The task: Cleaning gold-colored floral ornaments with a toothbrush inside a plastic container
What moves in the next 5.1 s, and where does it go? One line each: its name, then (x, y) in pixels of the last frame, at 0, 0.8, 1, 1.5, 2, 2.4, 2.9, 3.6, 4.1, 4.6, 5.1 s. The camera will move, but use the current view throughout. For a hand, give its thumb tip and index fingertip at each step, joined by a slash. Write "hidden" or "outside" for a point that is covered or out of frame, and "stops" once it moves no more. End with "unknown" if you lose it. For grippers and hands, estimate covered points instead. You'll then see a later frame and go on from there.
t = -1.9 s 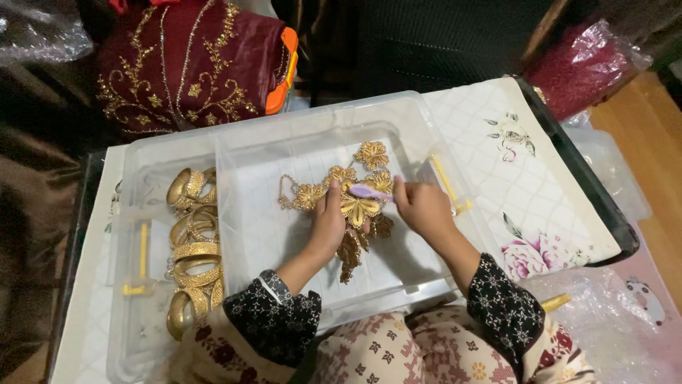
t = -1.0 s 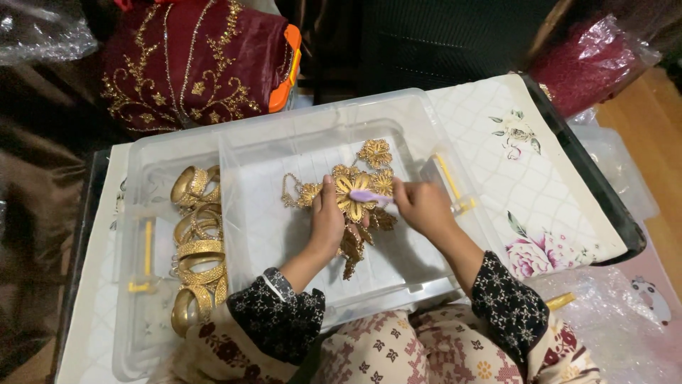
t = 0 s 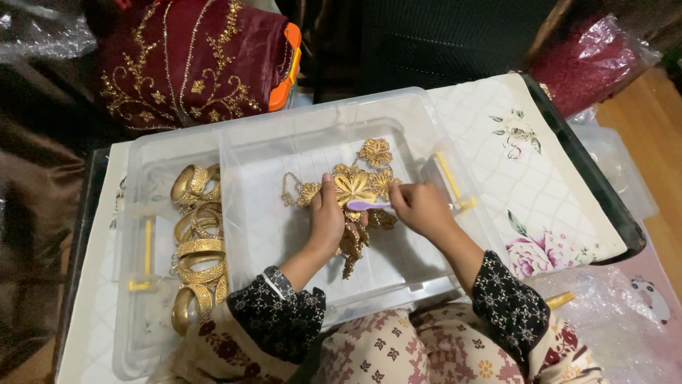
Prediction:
purple and white toothbrush: (387, 205) (400, 191) (391, 204) (397, 194) (389, 211) (397, 194) (388, 199) (392, 192) (406, 182) (394, 204) (394, 209)
left hand: (329, 176)/(334, 182) (323, 178)/(347, 199) (323, 176)/(352, 194) (329, 177)/(334, 184) (331, 178)/(354, 197) (330, 178)/(358, 193) (336, 178)/(350, 187) (337, 186)/(348, 191) (351, 175)/(363, 187) (338, 183)/(347, 190) (328, 176)/(356, 202)
right hand: (391, 190)/(399, 213) (406, 178)/(418, 206) (392, 189)/(404, 213) (401, 180)/(411, 207) (389, 194)/(398, 214) (401, 179)/(409, 201) (392, 182)/(400, 204) (398, 177)/(405, 204) (416, 168)/(420, 196) (396, 188)/(405, 209) (397, 195)/(402, 212)

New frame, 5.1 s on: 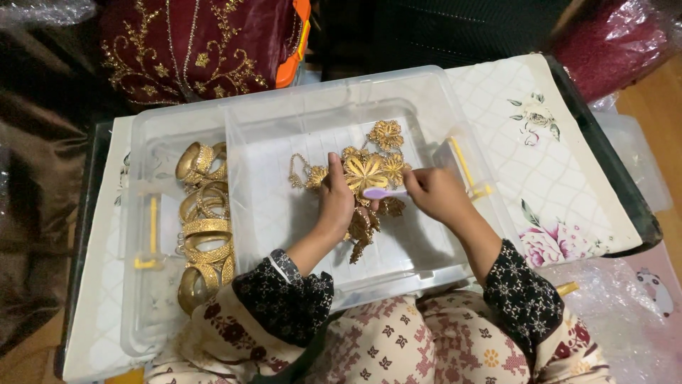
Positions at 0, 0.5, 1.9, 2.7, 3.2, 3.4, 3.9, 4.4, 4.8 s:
purple and white toothbrush: (403, 193) (403, 187) (409, 176) (392, 189) (399, 185) (409, 175) (400, 193) (403, 182) (393, 193)
gold floral chain ornament: (365, 186) (363, 185) (368, 191) stops
left hand: (337, 155)/(364, 184) (331, 151)/(334, 155) (339, 152)/(356, 155) (336, 159)/(341, 157) (340, 163)/(369, 170) (339, 159)/(350, 164) (337, 158)/(356, 162) (341, 156)/(360, 162) (353, 168)/(358, 172)
right hand: (407, 179)/(411, 197) (406, 170)/(416, 193) (417, 161)/(419, 186) (397, 171)/(404, 193) (404, 170)/(408, 190) (417, 160)/(419, 183) (403, 176)/(414, 197) (409, 170)/(413, 191) (399, 174)/(407, 198)

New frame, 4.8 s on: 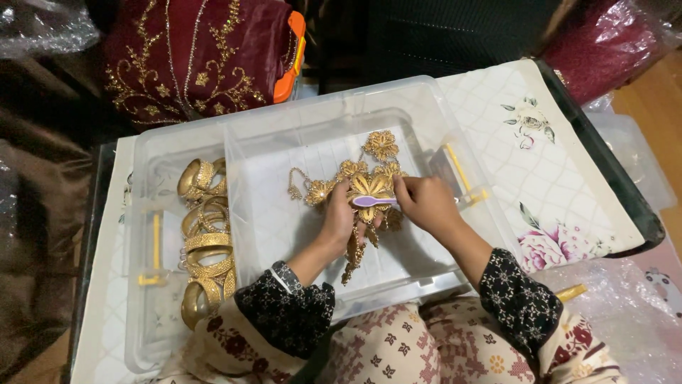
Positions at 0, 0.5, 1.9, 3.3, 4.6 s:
purple and white toothbrush: (392, 201) (400, 191) (397, 224) (437, 197) (431, 182)
gold floral chain ornament: (369, 203) (363, 204) (371, 204) (389, 203) (384, 190)
left hand: (350, 178)/(356, 182) (343, 178)/(364, 184) (357, 182)/(376, 182) (377, 222)/(366, 198) (355, 197)/(343, 156)
right hand: (396, 181)/(406, 204) (407, 175)/(413, 196) (380, 212)/(376, 199) (420, 176)/(422, 184) (423, 168)/(419, 176)

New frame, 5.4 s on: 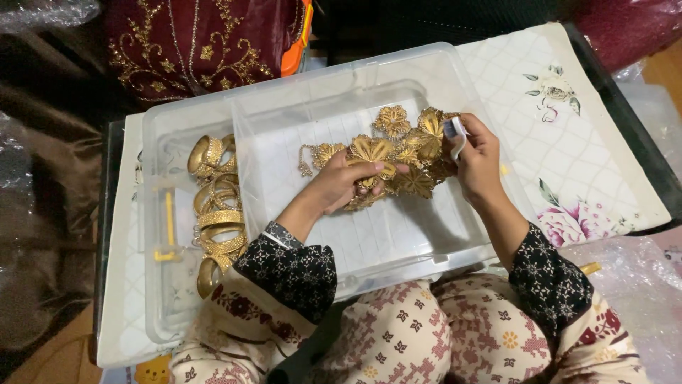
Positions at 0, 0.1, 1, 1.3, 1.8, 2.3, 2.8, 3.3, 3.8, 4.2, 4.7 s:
purple and white toothbrush: (461, 139) (461, 138) (427, 139) (428, 146) (423, 162) (415, 159) (406, 170) (399, 181) (420, 166) (404, 184) (403, 173)
gold floral chain ornament: (399, 160) (396, 160) (391, 171) (386, 171) (383, 166) (381, 172) (382, 175) (380, 174) (380, 167) (376, 162) (380, 168)
left hand: (383, 166)/(383, 158) (376, 155)/(369, 153) (364, 152)/(391, 147) (353, 141)/(377, 144) (345, 134)/(381, 136) (344, 137)/(378, 139) (342, 134)/(383, 139) (355, 151)/(382, 150) (340, 149)/(366, 142) (336, 151)/(361, 145) (345, 156)/(370, 148)
right hand: (450, 131)/(446, 124) (451, 132)/(447, 126) (431, 137)/(423, 134) (432, 140)/(431, 132) (430, 141)/(436, 144) (422, 140)/(433, 158) (406, 151)/(419, 164) (400, 161)/(413, 174) (425, 148)/(436, 165) (405, 167)/(418, 180) (405, 155)/(416, 168)

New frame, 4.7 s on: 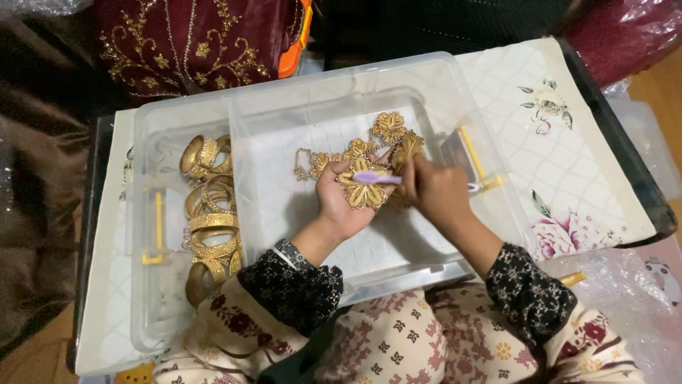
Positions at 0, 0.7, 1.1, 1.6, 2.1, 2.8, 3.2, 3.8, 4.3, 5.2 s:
gold floral chain ornament: (378, 175) (374, 169) (376, 170) (377, 176) (379, 176) (379, 182) (380, 177) (373, 168) (373, 168) (368, 164)
left hand: (343, 162)/(369, 154) (335, 155)/(366, 145) (334, 160)/(360, 151) (343, 161)/(368, 154) (344, 161)/(372, 151) (337, 151)/(379, 155) (332, 150)/(373, 155) (322, 139)/(368, 140) (318, 140)/(365, 141) (309, 129)/(346, 132)
right hand: (404, 163)/(414, 176) (403, 170)/(411, 180) (416, 162)/(425, 175) (408, 158)/(417, 169) (393, 173)/(404, 185) (409, 153)/(417, 168) (400, 163)/(405, 179) (406, 162)/(417, 175) (409, 163)/(413, 175) (406, 179)/(402, 174)

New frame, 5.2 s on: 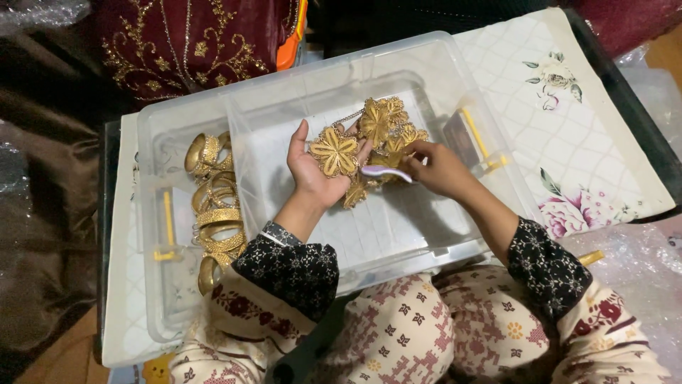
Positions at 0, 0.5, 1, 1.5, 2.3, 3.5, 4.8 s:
purple and white toothbrush: (402, 174) (426, 123) (416, 135) (379, 192) (396, 180) (410, 168) (394, 182)
left hand: (301, 120)/(339, 120) (304, 119)/(334, 121) (316, 123)/(346, 125) (307, 125)/(334, 123) (337, 147)/(349, 142) (314, 125)/(352, 121) (312, 128)/(347, 120)
right hand: (405, 164)/(401, 159) (424, 127)/(426, 132) (404, 131)/(412, 119) (374, 188)/(369, 170) (382, 175)/(371, 186) (402, 146)/(411, 170) (391, 158)/(399, 173)

